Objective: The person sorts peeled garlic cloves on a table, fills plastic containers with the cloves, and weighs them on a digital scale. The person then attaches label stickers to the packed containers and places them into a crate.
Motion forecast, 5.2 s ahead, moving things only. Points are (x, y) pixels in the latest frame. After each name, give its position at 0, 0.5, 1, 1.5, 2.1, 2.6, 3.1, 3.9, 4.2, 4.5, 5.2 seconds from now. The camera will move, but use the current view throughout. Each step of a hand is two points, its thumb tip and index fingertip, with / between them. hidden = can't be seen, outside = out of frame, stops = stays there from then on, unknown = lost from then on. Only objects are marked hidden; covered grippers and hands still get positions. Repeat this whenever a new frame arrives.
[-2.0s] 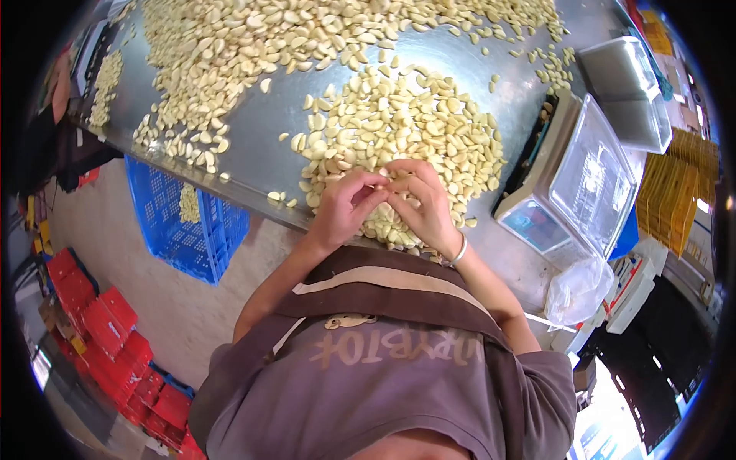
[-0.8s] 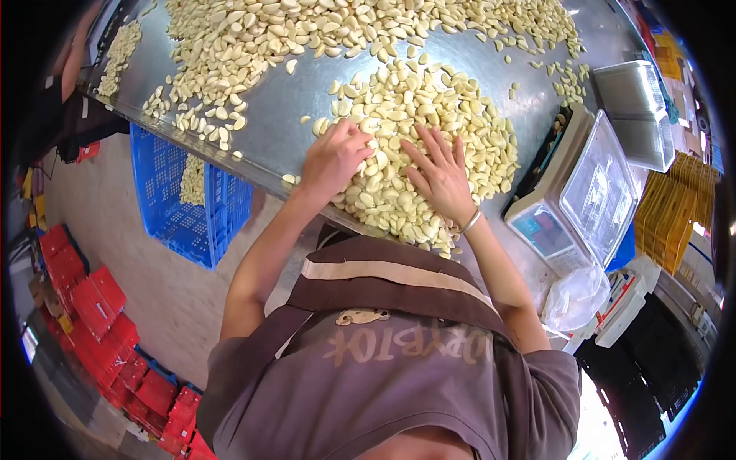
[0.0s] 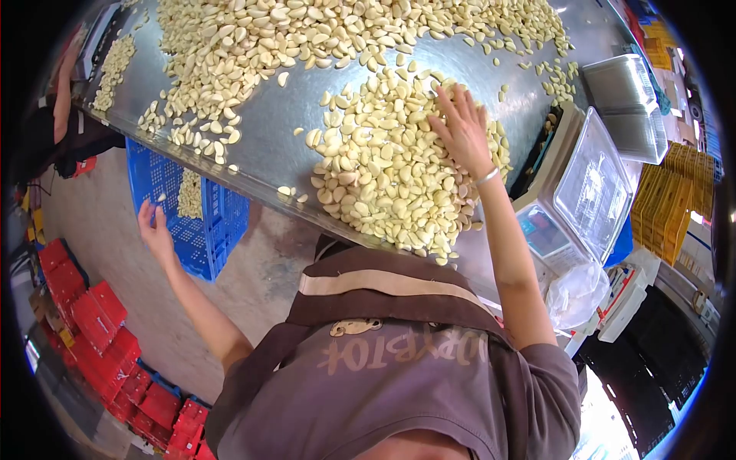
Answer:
left hand: (156, 206)/(148, 201) (306, 99)/(310, 91) (372, 66)/(374, 58) (310, 55)/(294, 45) (388, 83)/(389, 74) (395, 224)/(405, 211) (382, 140)/(379, 128) (370, 156)/(369, 148) (379, 150)/(377, 143) (378, 136)/(379, 137) (380, 134)/(379, 132)
right hand: (431, 119)/(440, 90) (415, 169)/(404, 145) (434, 49)/(432, 39) (465, 47)/(452, 43) (412, 57)/(392, 64) (445, 182)/(441, 169) (422, 164)/(433, 126) (416, 138)/(416, 132) (420, 132)/(424, 127) (439, 147)/(443, 142) (462, 170)/(466, 166)

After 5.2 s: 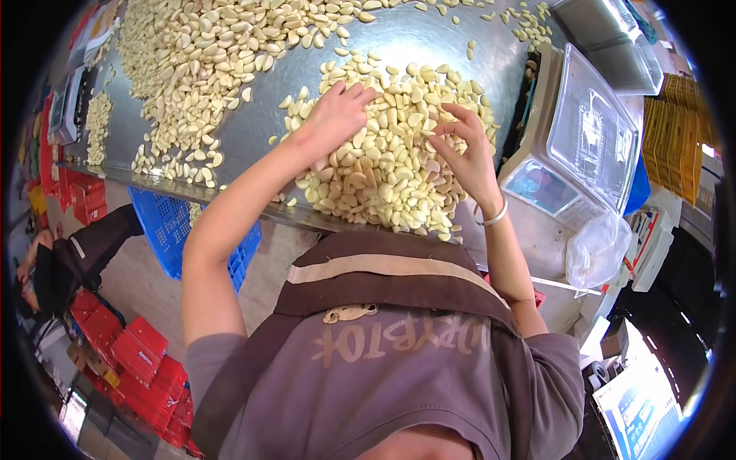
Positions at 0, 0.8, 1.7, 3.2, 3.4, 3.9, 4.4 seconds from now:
clear plastic clamshell container: (593, 127) (593, 127) (593, 127) (591, 132) (593, 131) (593, 93) (508, 35)
left hand: (347, 124)/(346, 122) (276, 197)/(280, 202) (425, 87)/(421, 79) (159, 232)/(148, 233) (211, 143)/(200, 134) (403, 78)/(401, 75) (407, 80)/(402, 77)
right hand: (433, 140)/(438, 135) (337, 237)/(323, 213) (622, 186)/(619, 184) (603, 175)/(590, 185) (609, 182)/(602, 186) (565, 142)/(562, 149) (521, 79)/(526, 92)

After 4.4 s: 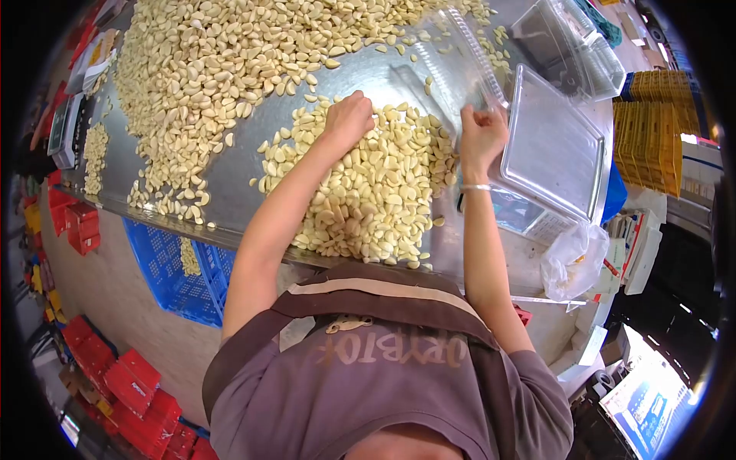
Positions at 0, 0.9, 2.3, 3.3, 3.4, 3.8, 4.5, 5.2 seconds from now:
clear plastic clamshell container: (458, 67) (454, 64) (413, 130) (428, 129) (428, 129) (422, 131) (419, 129) (416, 128)
handful of peeled garlic cloves: hidden hidden (360, 217) (415, 162) (418, 154) (401, 147) stops
left hand: (369, 121)/(364, 118) (243, 233)/(227, 207) (370, 142)/(362, 119) (402, 161)/(403, 146) (405, 153)/(407, 138) (366, 157)/(366, 145) (358, 155)/(354, 151) (364, 149)/(367, 143)
right hand: (469, 109)/(475, 120) (464, 102)/(472, 88) (427, 184)/(424, 177) (429, 162)/(422, 150) (432, 156)/(429, 140) (445, 170)/(445, 150) (448, 168)/(452, 163) (444, 149)/(436, 155)

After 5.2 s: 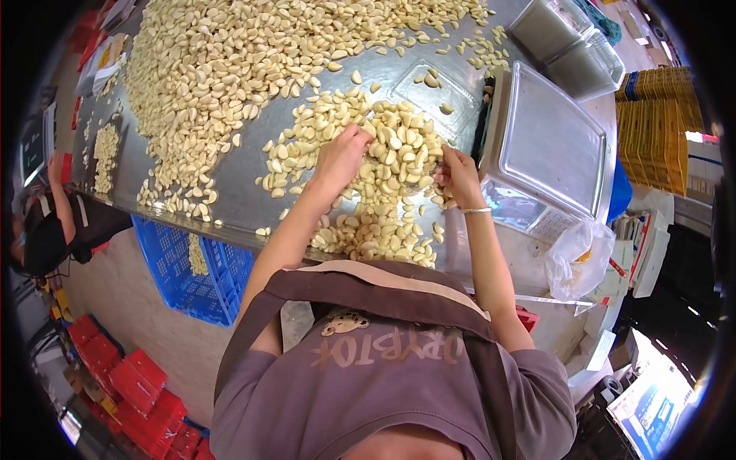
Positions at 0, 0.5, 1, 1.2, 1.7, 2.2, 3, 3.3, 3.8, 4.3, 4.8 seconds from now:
clear plastic clamshell container: (416, 127) (414, 123) (414, 124) (414, 124) (416, 127) (372, 139) (339, 148) (476, 126) (567, 155) stops
handful of peeled garlic cloves: (399, 146) (399, 146) (399, 146) (399, 146) (399, 146) (374, 155) (325, 179) (433, 135) (544, 139) stops
peeled garlic clove: hidden hidden (388, 182) (383, 185) (224, 190) hidden hidden hidden hidden hidden hidden
left hand: (364, 147)/(367, 141) (360, 151)/(357, 143) (398, 185)/(390, 177) (393, 184)/(385, 176) (231, 200)/(227, 196) (256, 203)/(258, 184) (272, 182)/(290, 164) (386, 103)/(398, 98) (544, 112)/(531, 106) (393, 241)/(417, 223) outside
right hand: (443, 147)/(436, 153) (442, 144)/(434, 148) (442, 145)/(435, 148) (441, 147)/(434, 148) (447, 151)/(439, 151) (435, 156)/(424, 152) (423, 136)/(420, 128) (537, 160)/(535, 149) (581, 199)/(574, 199) (590, 171)/(594, 171) (589, 152)/(588, 155)

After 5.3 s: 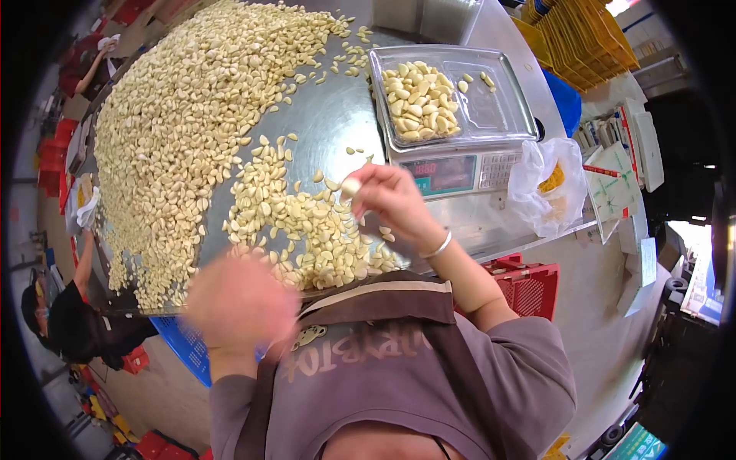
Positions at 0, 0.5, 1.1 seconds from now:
left hand: (282, 315)/(282, 308) (308, 228)/(303, 219) (302, 223)/(296, 216)
right hand: (361, 188)/(349, 179) (421, 132)/(419, 119) (458, 80)/(468, 74)

